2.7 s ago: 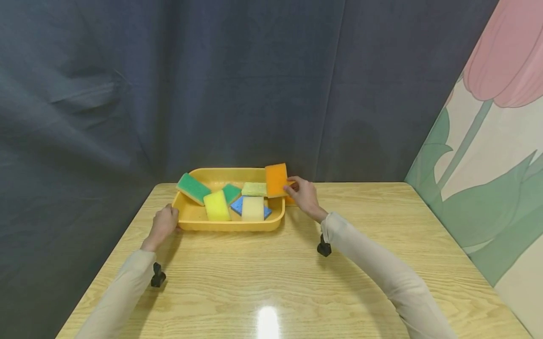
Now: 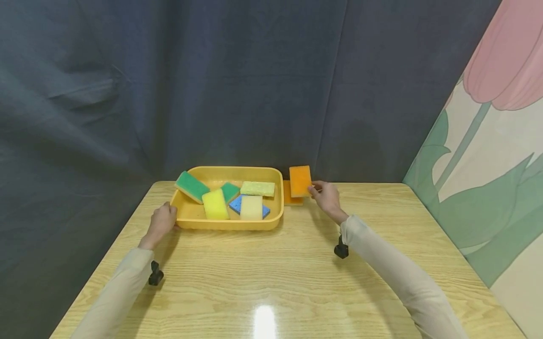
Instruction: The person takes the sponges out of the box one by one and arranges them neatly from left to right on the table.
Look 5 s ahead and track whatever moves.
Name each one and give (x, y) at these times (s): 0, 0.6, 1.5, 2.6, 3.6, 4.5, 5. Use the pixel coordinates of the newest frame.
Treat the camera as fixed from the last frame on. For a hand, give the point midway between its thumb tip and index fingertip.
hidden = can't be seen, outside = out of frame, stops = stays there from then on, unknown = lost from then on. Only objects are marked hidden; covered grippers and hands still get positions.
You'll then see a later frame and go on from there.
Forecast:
orange sponge: (300, 182) (307, 184) (311, 190) stops
right hand: (316, 185) (322, 187) (328, 193) stops

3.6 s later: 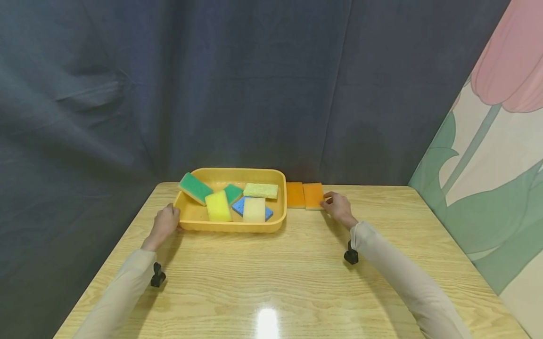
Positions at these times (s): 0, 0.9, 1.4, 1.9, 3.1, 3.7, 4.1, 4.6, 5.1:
right hand: (329, 200) (330, 199) (330, 199) (329, 196) (307, 193) (298, 193) (291, 193) (283, 195) (273, 199)

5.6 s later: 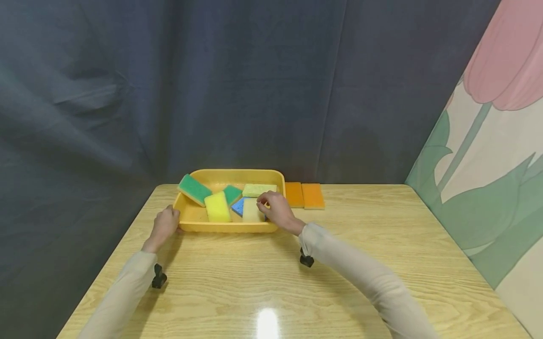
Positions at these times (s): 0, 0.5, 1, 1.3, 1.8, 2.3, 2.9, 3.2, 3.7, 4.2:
yellow sponge: (253, 210) (253, 210) (253, 210) (253, 210) (253, 210) (252, 208) (253, 206) (254, 207) (256, 204) (258, 200)
right hand: (263, 204) (259, 207) (256, 205) (254, 207) (252, 210) (251, 213) (253, 214) (256, 215) (255, 205) (257, 208)

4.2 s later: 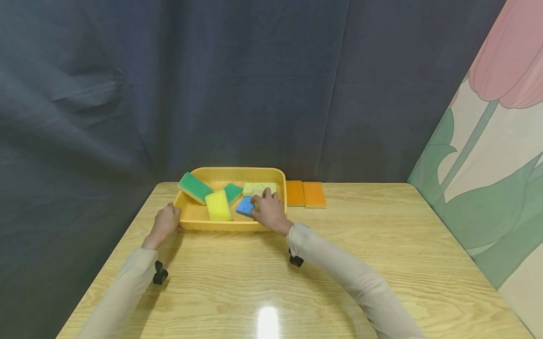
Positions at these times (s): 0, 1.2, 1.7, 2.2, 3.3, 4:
yellow sponge: (259, 199) (264, 195) (267, 194) (269, 193) (272, 196) (273, 191)
right hand: (257, 207) (265, 202) (267, 199) (271, 194) (280, 187) (284, 184)

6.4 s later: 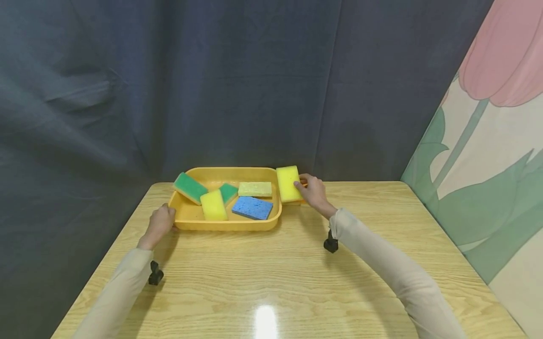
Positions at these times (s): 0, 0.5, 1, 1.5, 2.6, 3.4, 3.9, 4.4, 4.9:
yellow sponge: (289, 184) (294, 183) (302, 184) (308, 186) (321, 187) (329, 193) (334, 198) stops
right hand: (303, 179) (308, 179) (316, 180) (322, 182) (336, 183) (344, 186) (346, 192) (344, 193) (339, 194)

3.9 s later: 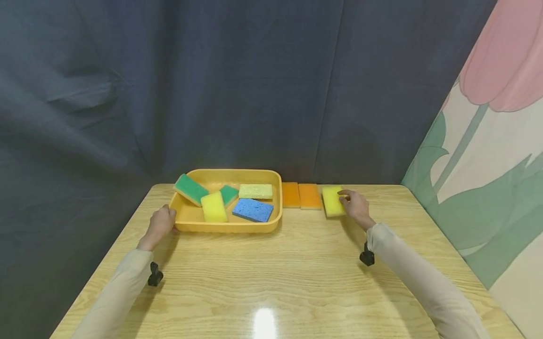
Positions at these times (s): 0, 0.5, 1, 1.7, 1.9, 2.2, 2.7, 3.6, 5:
right hand: (346, 195) (344, 196) (340, 197) (342, 203) (340, 204) (339, 204) (338, 204) (344, 202) (320, 191)

